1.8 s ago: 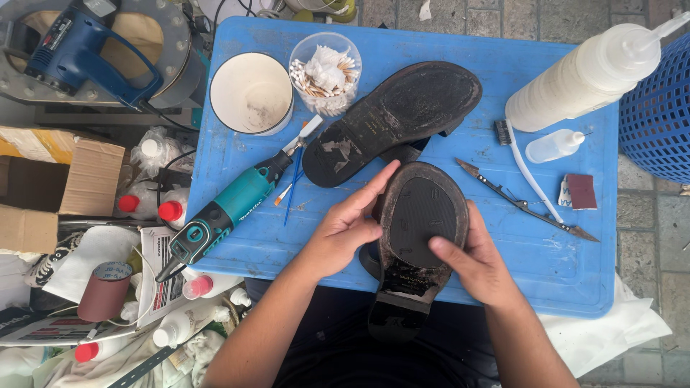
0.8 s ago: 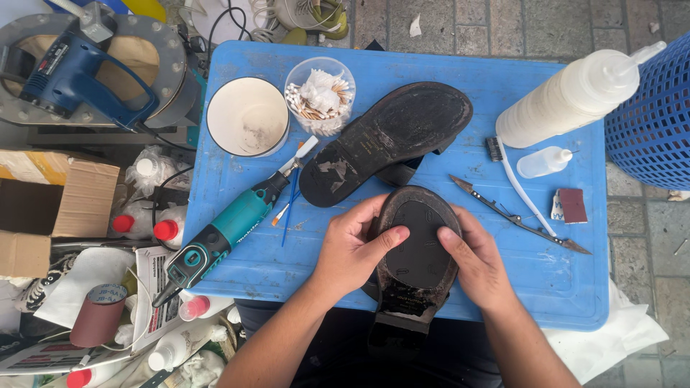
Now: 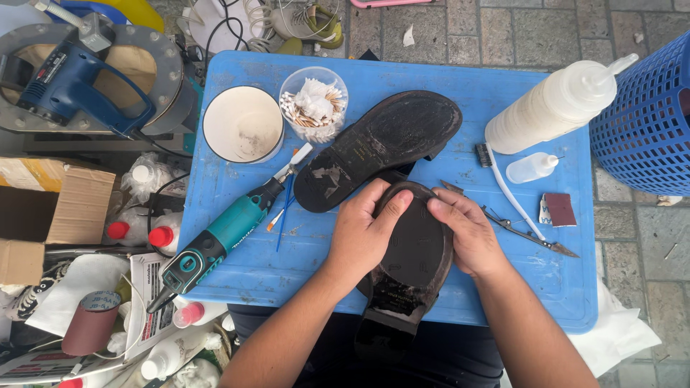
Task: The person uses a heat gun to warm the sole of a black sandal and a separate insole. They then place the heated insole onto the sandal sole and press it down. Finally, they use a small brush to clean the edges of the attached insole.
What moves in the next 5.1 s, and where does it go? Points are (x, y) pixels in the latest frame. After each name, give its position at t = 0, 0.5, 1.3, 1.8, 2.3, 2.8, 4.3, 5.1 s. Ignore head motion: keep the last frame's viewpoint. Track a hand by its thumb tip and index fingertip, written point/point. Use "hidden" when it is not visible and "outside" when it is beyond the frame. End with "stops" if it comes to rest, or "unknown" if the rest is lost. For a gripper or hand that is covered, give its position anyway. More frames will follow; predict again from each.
black sandal with oval sole pad: (408, 267) (408, 266) (408, 266) (402, 254) (402, 254) (406, 256) (379, 266) (380, 273)
left hand: (407, 194)/(406, 200) (409, 201)/(414, 198) (412, 250)/(393, 194) (405, 244)/(378, 186) (394, 231)/(372, 184) (398, 247)/(360, 200) (409, 245)/(414, 208) (401, 243)/(408, 218)
right hand: (431, 206)/(420, 211) (436, 205)/(428, 209) (430, 221)/(429, 189) (410, 259)/(421, 201) (414, 261)/(421, 206) (416, 260)/(433, 205) (425, 235)/(423, 213) (433, 242)/(431, 226)

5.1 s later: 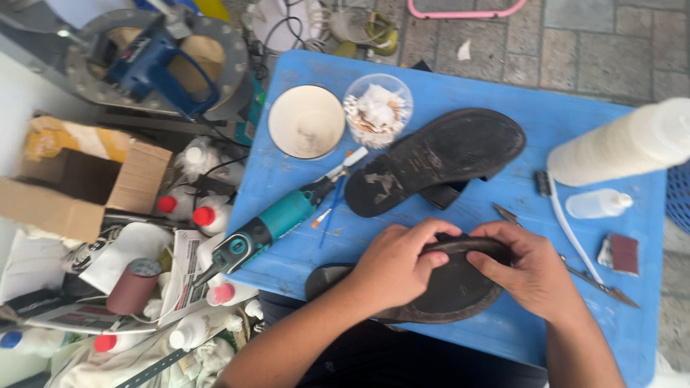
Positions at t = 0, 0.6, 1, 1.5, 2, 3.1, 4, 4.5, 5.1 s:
black sandal with oval sole pad: (418, 283) (408, 277) (407, 276) (406, 271) (409, 267) stops
left hand: (446, 256)/(456, 232) (423, 281)/(461, 209) (439, 267)/(457, 226) (434, 296)/(426, 220) (442, 299)/(430, 216) (433, 295)/(437, 215) (445, 294)/(436, 217) (441, 298)/(432, 219) (450, 296)/(435, 214)
right hand: (474, 257)/(474, 241) (462, 242)/(463, 233) (462, 240)/(464, 235) (461, 228)/(465, 219) (459, 223)/(464, 218) stops

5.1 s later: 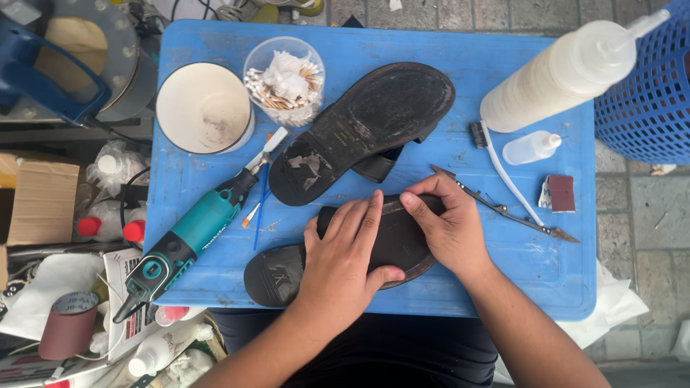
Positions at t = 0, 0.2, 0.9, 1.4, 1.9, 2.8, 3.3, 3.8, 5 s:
black sandal with oval sole pad: (356, 251) (353, 251) (359, 255) (360, 255) (358, 251) (393, 256) (394, 264) stops
left hand: (404, 279)/(379, 196) (384, 282)/(375, 189) (405, 248)/(371, 220) (404, 239)/(380, 221) (390, 236)/(373, 203) (368, 245)/(351, 246) (389, 189)/(374, 160) (374, 173)/(382, 157) (377, 178)/(388, 163)
right hand: (403, 199)/(408, 198) (416, 197)/(413, 192) (436, 218)/(422, 212) (427, 224)/(422, 215) (430, 228)/(422, 205) (430, 255)/(418, 195) (425, 252)/(408, 204) (423, 239)/(405, 204) (431, 241)/(415, 205)

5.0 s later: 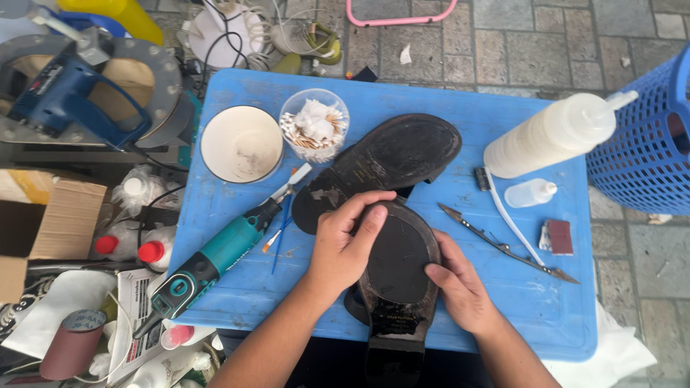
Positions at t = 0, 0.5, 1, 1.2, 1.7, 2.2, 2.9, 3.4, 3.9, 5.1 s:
black sandal with oval sole pad: (400, 289) (397, 287) (389, 285) (400, 291) (400, 289) (399, 282) (392, 296) (395, 291) (396, 287) (407, 276)
left hand: (384, 208)/(393, 196) (357, 224)/(387, 187) (347, 227)/(376, 184) (373, 220)/(394, 186) (409, 255)/(404, 205) (422, 281)/(394, 202) (391, 253)/(380, 243) (392, 245)/(384, 228) (401, 272)/(391, 226) (406, 260)/(386, 208)
right hand: (430, 269)/(416, 235) (418, 244)/(414, 249) (399, 281)/(396, 236) (406, 302)/(410, 240) (423, 286)/(407, 238) (444, 277)/(416, 234) (414, 240)/(401, 234) (419, 231)/(407, 224) (420, 234)/(408, 229) (424, 231)/(431, 211)

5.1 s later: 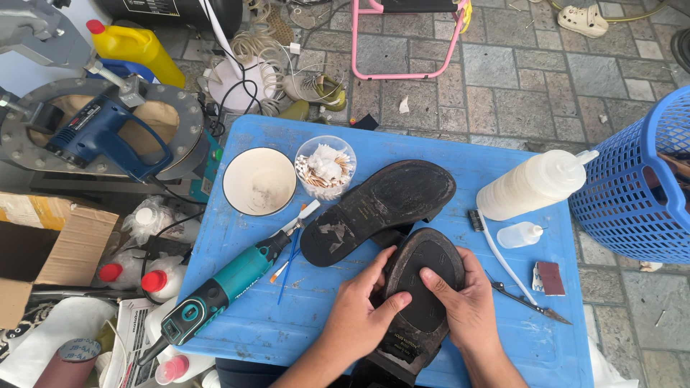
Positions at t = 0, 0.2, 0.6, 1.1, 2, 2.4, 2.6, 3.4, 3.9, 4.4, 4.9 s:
black sandal with oval sole pad: (412, 313) (411, 312) (410, 312) (407, 315) (385, 317) (386, 319) (387, 318) (386, 310) (391, 313) (384, 305) (370, 304)
left hand: (411, 296)/(393, 245) (413, 292)/(399, 238) (408, 283)/(390, 248) (406, 265)/(400, 219) (388, 256)/(381, 233) (384, 256)/(379, 230) (383, 254)/(380, 235) (367, 296)/(355, 252) (374, 299)/(359, 254) (416, 349)/(361, 257) (358, 363)/(393, 267)
right hand: (428, 269)/(435, 251) (442, 257)/(433, 257) (422, 254)/(416, 249) (428, 268)/(420, 232) (401, 264)/(391, 247) (392, 264)/(400, 237) (388, 256)/(398, 241) (379, 333)/(380, 277) (395, 309)/(380, 276) (440, 272)/(438, 251) (479, 280)/(486, 262)

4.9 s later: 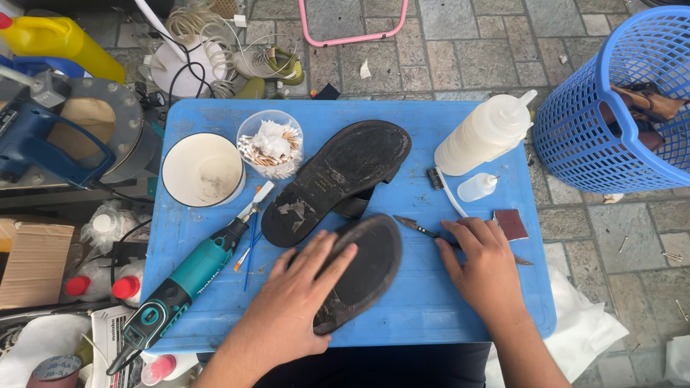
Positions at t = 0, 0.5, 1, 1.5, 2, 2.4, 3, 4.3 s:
white toothbrush with black bristles: (453, 200) (447, 200) (437, 204) (455, 211) (399, 234) (366, 258) (356, 263) (355, 251)
left hand: (330, 341)/(352, 242) (358, 322)/(350, 260) (369, 299)/(347, 248) (374, 321)/(350, 243) (374, 313)/(338, 238) (375, 313)/(331, 236) (374, 313)/(332, 234) (366, 321)/(333, 226)
right hand: (442, 242)/(447, 224) (458, 215)/(462, 209) (455, 219)/(454, 208) (473, 214)/(465, 203) (414, 245)/(412, 230) (390, 267)/(389, 252) (383, 271)/(382, 256) (384, 266)/(380, 253)

